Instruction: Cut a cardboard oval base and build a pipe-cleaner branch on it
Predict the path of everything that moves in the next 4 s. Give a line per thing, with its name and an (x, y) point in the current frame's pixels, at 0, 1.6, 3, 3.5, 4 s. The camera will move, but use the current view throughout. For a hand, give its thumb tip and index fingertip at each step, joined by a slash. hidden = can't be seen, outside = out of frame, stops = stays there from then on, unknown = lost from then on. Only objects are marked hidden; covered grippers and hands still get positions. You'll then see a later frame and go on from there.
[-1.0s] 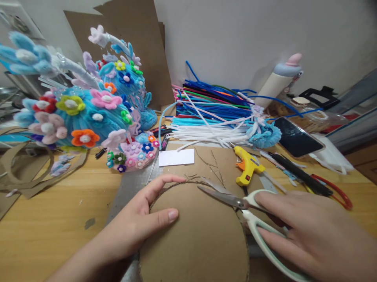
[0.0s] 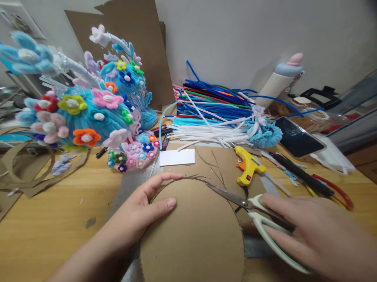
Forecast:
round cardboard base: (192, 237) (193, 230) (197, 236) (198, 241) (198, 242)
pale green scissors: (250, 206) hidden hidden (242, 205) (242, 206)
left hand: (179, 198)/(181, 177) (179, 197)/(179, 170) (183, 208)/(184, 178) (184, 214)/(187, 182) (183, 214)/(187, 182)

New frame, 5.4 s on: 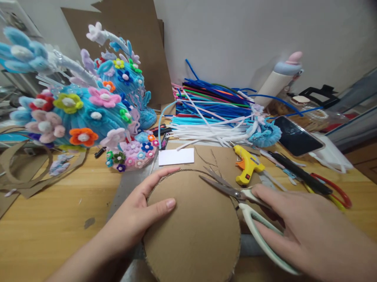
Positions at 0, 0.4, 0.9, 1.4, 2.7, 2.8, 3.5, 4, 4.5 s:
round cardboard base: (191, 229) (192, 231) (193, 235) (195, 241) (187, 224) (187, 225) (193, 234) (193, 236) (192, 237)
pale green scissors: (242, 197) (243, 199) (250, 204) (243, 204) (240, 195) (240, 194) (245, 200) (242, 201) (239, 201)
left hand: (178, 197)/(177, 170) (177, 199)/(178, 171) (179, 202)/(181, 174) (181, 211)/(186, 181) (172, 191)/(171, 164) (176, 196)/(174, 167) (179, 204)/(182, 171) (181, 208)/(184, 175) (181, 208)/(184, 176)
right hand: (253, 215)/(259, 213) (257, 216)/(258, 214) (261, 222)/(271, 224) (258, 220)/(258, 215) unknown

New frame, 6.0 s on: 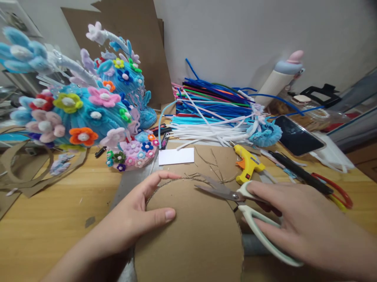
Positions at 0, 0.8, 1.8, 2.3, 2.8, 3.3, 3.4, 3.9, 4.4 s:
round cardboard base: (189, 238) (191, 244) (189, 235) (199, 208) (203, 180) (192, 221) (191, 224) (190, 231) (193, 235)
pale green scissors: hidden (236, 203) (236, 176) (230, 169) (240, 163) (243, 167) (246, 172) (232, 193) (235, 196)
left hand: (177, 210)/(179, 179) (183, 216)/(190, 187) (177, 201)/(183, 177) (160, 169)/(175, 161) (169, 170)/(175, 155) (169, 177)/(171, 164) (170, 178)/(172, 166) (176, 187)/(179, 174) (175, 193)/(180, 176)

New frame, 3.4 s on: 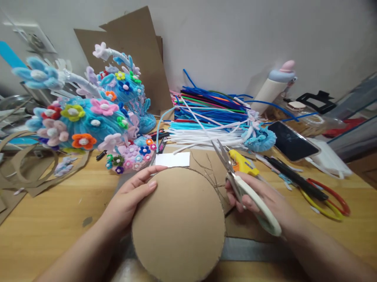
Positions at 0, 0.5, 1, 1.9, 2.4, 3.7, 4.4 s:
round cardboard base: (178, 224) (177, 231) (178, 234) (179, 236) (181, 238) (183, 238) (183, 240)
pale green scissors: (233, 175) (222, 196) (224, 199) (231, 205) (234, 205) hidden (223, 195)
left hand: (161, 180)/(165, 169) (166, 189)/(171, 177) (164, 194)/(171, 179) (165, 199)/(173, 183) (167, 201)/(177, 186) (171, 215)/(180, 184) (170, 218)/(180, 185)
right hand: (233, 195)/(229, 192) (232, 212)/(239, 211) (234, 215)/(241, 214) (243, 219)/(246, 218) (243, 216)/(257, 220) unknown

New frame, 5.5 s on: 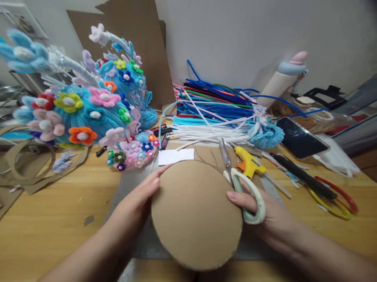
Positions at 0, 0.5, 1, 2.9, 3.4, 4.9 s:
round cardboard base: (197, 215) (193, 212) (188, 224) (187, 229) (185, 232) (183, 247)
pale green scissors: (232, 172) (233, 178) (243, 200) (244, 189) (239, 179) (225, 196)
left hand: (161, 176)/(174, 166) (173, 188)/(170, 163) (169, 191)/(169, 167) (175, 194)/(176, 172) (178, 196)/(179, 175) (180, 206)/(184, 189)
right hand: (226, 192)/(211, 180) (224, 202)/(214, 191) (249, 220)/(254, 217) (252, 205)/(251, 216) (253, 174)/(248, 204) (235, 207)/(241, 206)

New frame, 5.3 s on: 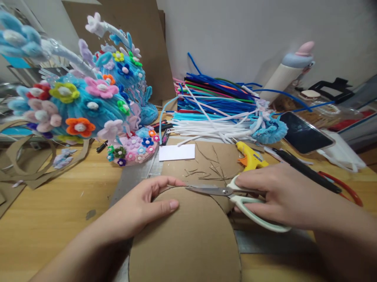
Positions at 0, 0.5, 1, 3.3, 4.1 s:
round cardboard base: (185, 243) (185, 243) (185, 242) (137, 218) (147, 214)
pale green scissors: (229, 193) (229, 192) (228, 191) (300, 169) (314, 170)
yellow hot glue gun: (252, 158) (252, 158) (252, 158) (252, 158) (272, 166)
left hand: (182, 201)/(185, 187) (182, 203)/(184, 188) (181, 203)/(184, 187) (120, 220)/(117, 189) (130, 216)/(128, 188)
right hand: (242, 200)/(252, 202) (242, 200)/(251, 202) (241, 199)/(251, 200) (309, 178)/(308, 176) (289, 191)/(268, 176)

